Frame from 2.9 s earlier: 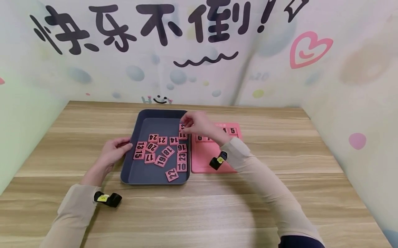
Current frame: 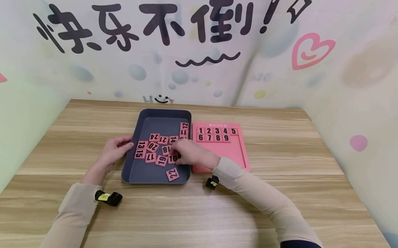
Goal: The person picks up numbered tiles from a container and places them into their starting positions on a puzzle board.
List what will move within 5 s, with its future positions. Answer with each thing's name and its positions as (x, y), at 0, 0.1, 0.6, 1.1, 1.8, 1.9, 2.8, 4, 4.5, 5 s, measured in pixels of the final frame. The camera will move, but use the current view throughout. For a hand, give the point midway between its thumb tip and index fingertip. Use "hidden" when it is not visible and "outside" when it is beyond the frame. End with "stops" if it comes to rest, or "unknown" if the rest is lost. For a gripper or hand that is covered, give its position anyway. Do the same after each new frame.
pink number 10 tile: (173, 158) (173, 158) (177, 152) (201, 145) (236, 138) stops
pink number 11 tile: (184, 133) (184, 133) (184, 133) (184, 133) (184, 133) (184, 133) (184, 133) hidden hidden (174, 131)
right hand: (172, 159) (172, 159) (178, 153) (203, 146) (237, 140) (238, 139) (232, 135) (177, 129) (169, 127) (172, 130)

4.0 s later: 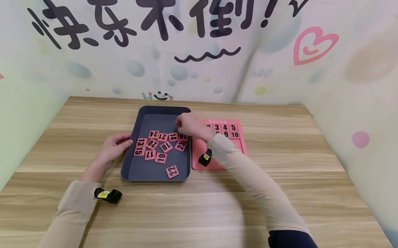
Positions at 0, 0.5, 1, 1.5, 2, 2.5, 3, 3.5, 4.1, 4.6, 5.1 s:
pink number 11 tile: hidden hidden (173, 128) (173, 128) (181, 124) (204, 136) (207, 148) (208, 149) (205, 148) (202, 143) (201, 142)
right hand: (176, 127) (169, 125) (172, 127) (170, 128) (178, 125) (202, 138) (204, 150) (206, 150) (207, 151) (205, 148) (204, 147)

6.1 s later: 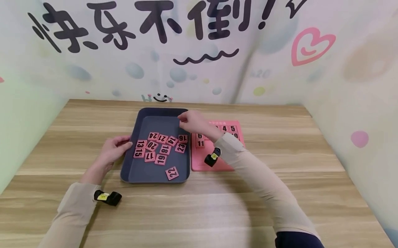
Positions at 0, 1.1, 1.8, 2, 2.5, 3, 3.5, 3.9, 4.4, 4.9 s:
pink number 12 tile: (182, 125) (172, 130) (172, 129) (175, 126) (201, 134) (214, 148) (212, 147) (210, 143) stops
right hand: (178, 121) (170, 125) (170, 129) (173, 126) (198, 135) (211, 149) (212, 148) (211, 144) (204, 135) (175, 130)

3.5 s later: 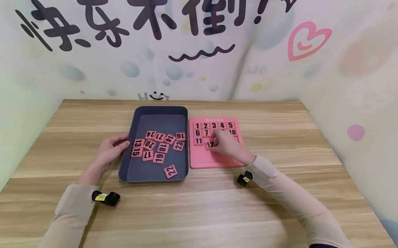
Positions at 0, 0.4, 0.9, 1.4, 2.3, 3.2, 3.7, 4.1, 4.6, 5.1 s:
pink number 13 tile: (138, 143) (138, 143) (138, 143) (138, 143) (138, 143) (138, 143) (137, 144) (137, 144) (140, 136) (183, 138)
right hand: (210, 145) (208, 142) (202, 133) (172, 128) (161, 139) (140, 138) (137, 143) (138, 142) (140, 137) (181, 138)

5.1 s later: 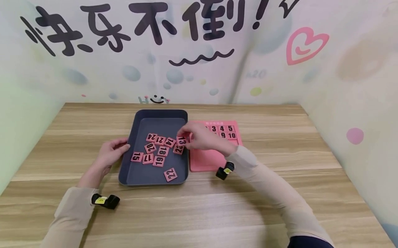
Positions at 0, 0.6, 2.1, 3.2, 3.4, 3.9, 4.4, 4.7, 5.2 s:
pink number 13 tile: (182, 141) (213, 153) (216, 143) hidden hidden hidden hidden hidden hidden
pink number 14 tile: (170, 142) (170, 142) (170, 142) (170, 142) (170, 142) (169, 141) (169, 140) (182, 138) (212, 147)
right hand: (181, 141) (213, 154) (218, 145) (174, 133) (169, 136) (167, 141) (170, 140) (183, 139) (212, 149)

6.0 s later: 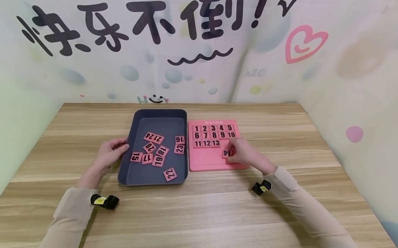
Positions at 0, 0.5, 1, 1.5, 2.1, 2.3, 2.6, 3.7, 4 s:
pink number 14 tile: (228, 154) (228, 152) (228, 148) (225, 147) (224, 142) stops
right hand: (226, 156) (227, 154) (228, 153) (230, 151) (226, 147) (222, 141) (208, 134) (148, 140) (137, 146)

